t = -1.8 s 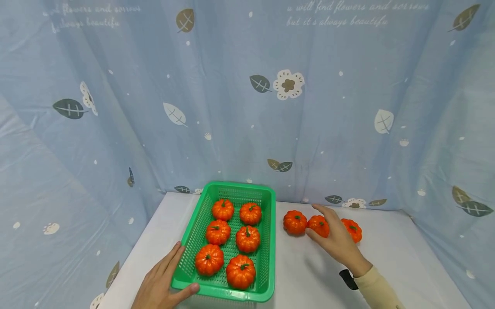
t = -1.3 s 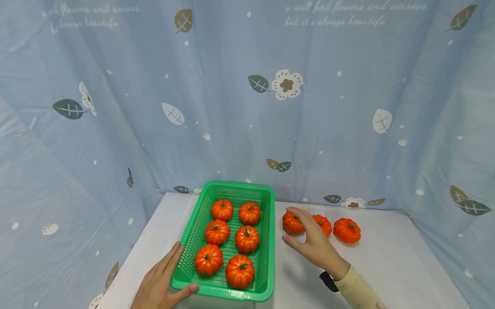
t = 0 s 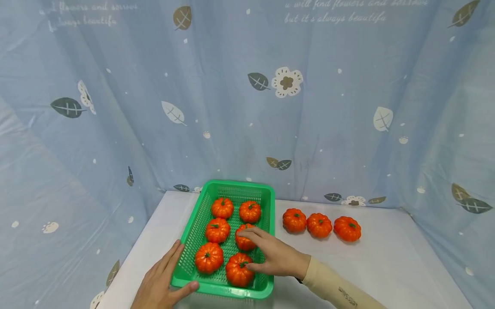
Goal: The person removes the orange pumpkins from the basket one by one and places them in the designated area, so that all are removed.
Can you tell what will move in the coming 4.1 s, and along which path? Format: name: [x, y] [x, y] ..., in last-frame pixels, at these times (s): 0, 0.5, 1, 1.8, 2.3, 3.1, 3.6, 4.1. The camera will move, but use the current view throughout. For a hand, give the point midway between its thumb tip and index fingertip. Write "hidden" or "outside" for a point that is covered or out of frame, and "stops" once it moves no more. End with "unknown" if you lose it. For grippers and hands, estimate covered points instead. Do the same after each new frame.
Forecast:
small orange pumpkin: [240, 270] [240, 270] [239, 271] [236, 267] [235, 258] [250, 242] [273, 229] [290, 225]
right hand: [239, 254] [230, 262] [233, 276] [229, 272] [229, 262] [248, 245] [272, 232] [287, 227]

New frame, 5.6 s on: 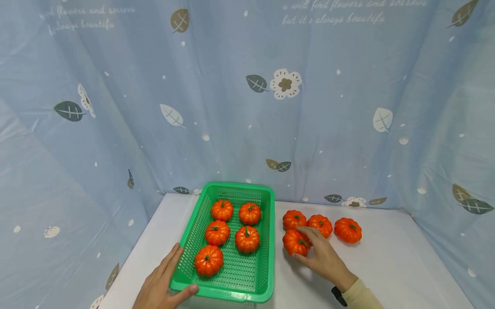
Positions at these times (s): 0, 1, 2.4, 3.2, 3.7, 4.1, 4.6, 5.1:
small orange pumpkin: [296, 243] [291, 244] [289, 247] [285, 250] stops
right hand: [294, 245] [289, 248] [289, 248] [289, 239] [278, 241] [267, 239] [250, 238] [243, 237]

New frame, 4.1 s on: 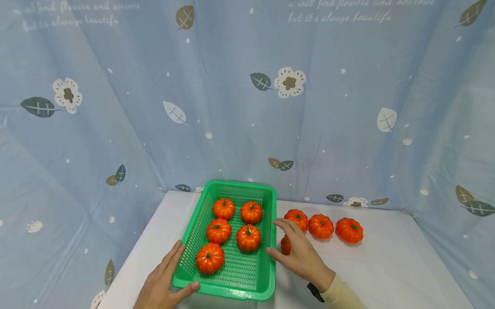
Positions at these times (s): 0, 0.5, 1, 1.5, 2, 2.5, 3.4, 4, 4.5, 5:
small orange pumpkin: [248, 238] [248, 238] [248, 238] [248, 238] [247, 239] [247, 239] [245, 237] [243, 234] [246, 232] [256, 228]
right hand: [269, 238] [252, 236] [245, 235] [240, 232] [238, 235] [242, 243] [238, 240] [237, 238] [239, 235] [250, 231]

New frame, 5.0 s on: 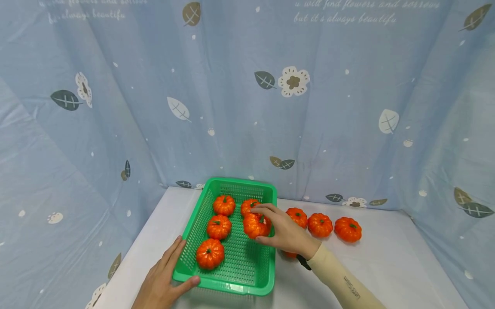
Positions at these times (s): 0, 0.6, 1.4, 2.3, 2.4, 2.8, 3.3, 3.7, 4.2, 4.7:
small orange pumpkin: [257, 225] [277, 226] [303, 230] [323, 234] [325, 235] [328, 242] [325, 246] [325, 248] stops
right hand: [251, 228] [272, 229] [299, 233] [319, 238] [320, 239] [323, 246] [321, 250] [320, 252] stops

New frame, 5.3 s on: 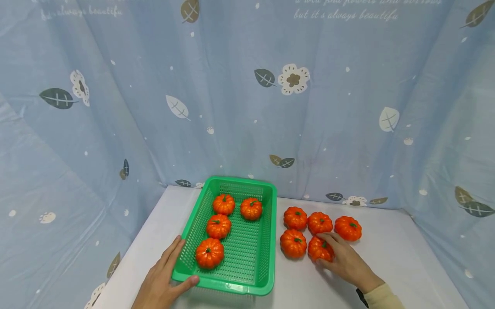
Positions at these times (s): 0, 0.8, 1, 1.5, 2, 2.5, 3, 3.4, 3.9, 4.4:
right hand: [316, 252] [315, 252] [316, 252] [312, 242] [298, 241] [278, 237] [263, 231] [259, 222] [251, 210] [246, 203]

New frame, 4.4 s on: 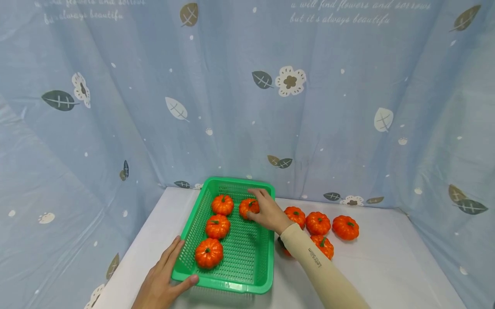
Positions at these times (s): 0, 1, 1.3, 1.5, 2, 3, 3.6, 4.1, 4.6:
small orange pumpkin: [249, 209] [249, 209] [249, 208] [249, 209] [247, 213] [244, 213] [249, 205] [260, 204] [279, 207]
right hand: [245, 203] [241, 207] [241, 209] [241, 210] [240, 217] [237, 216] [243, 207] [254, 207] [274, 210]

